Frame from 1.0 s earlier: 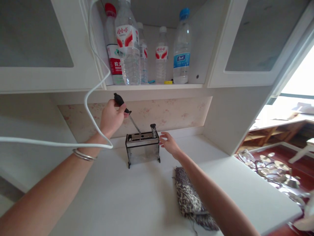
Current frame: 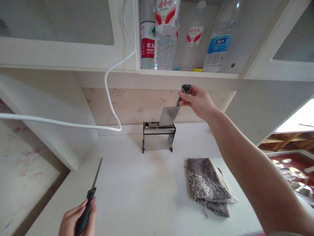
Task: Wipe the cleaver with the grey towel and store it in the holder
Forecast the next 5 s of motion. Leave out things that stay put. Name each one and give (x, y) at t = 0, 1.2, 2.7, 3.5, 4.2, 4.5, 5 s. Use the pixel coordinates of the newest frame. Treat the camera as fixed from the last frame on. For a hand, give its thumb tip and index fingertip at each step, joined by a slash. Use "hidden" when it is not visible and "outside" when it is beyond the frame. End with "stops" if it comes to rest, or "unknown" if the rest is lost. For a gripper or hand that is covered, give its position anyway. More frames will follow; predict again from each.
black-handled honing steel: hidden (84, 197) (86, 193) (89, 189) stops
steel cleaver: (173, 111) (114, 176) (115, 182) (109, 178) stops
black-framed knife holder: (158, 137) (158, 137) (158, 137) (148, 134) (141, 131) (126, 131) (124, 131)
grey patterned towel: (209, 186) (209, 186) (209, 186) (209, 186) (176, 193) (152, 194) (131, 192)
right hand: (179, 95)/(181, 92) (109, 213)/(109, 209) outside/(99, 222) (185, 199)/(184, 192) (168, 214)/(168, 193) (140, 223)/(143, 193) (111, 216)/(119, 189)

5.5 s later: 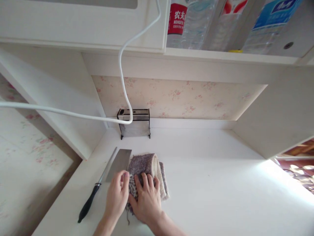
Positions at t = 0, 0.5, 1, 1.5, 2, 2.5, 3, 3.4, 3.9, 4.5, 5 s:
left hand: (129, 176)/(128, 174) (172, 187)/(173, 194) (169, 185)/(168, 191) (167, 184)/(166, 188) (173, 190)/(171, 198) (172, 188)/(171, 196) stops
right hand: (130, 196)/(136, 176) (173, 183)/(174, 191) (171, 184)/(172, 195) stops

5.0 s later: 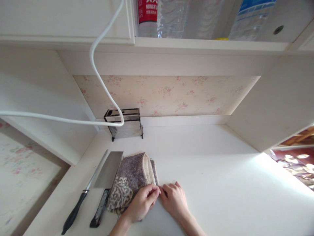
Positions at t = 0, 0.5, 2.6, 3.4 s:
black-framed knife holder: (125, 124) (125, 124) (162, 122) (160, 124)
left hand: (159, 190)/(159, 197) (159, 190)/(159, 198) (148, 118)/(145, 117) (103, 204)/(102, 200)
right hand: (162, 187)/(163, 196) (162, 187)/(163, 197) (164, 180)/(164, 192) (140, 169)/(141, 171)

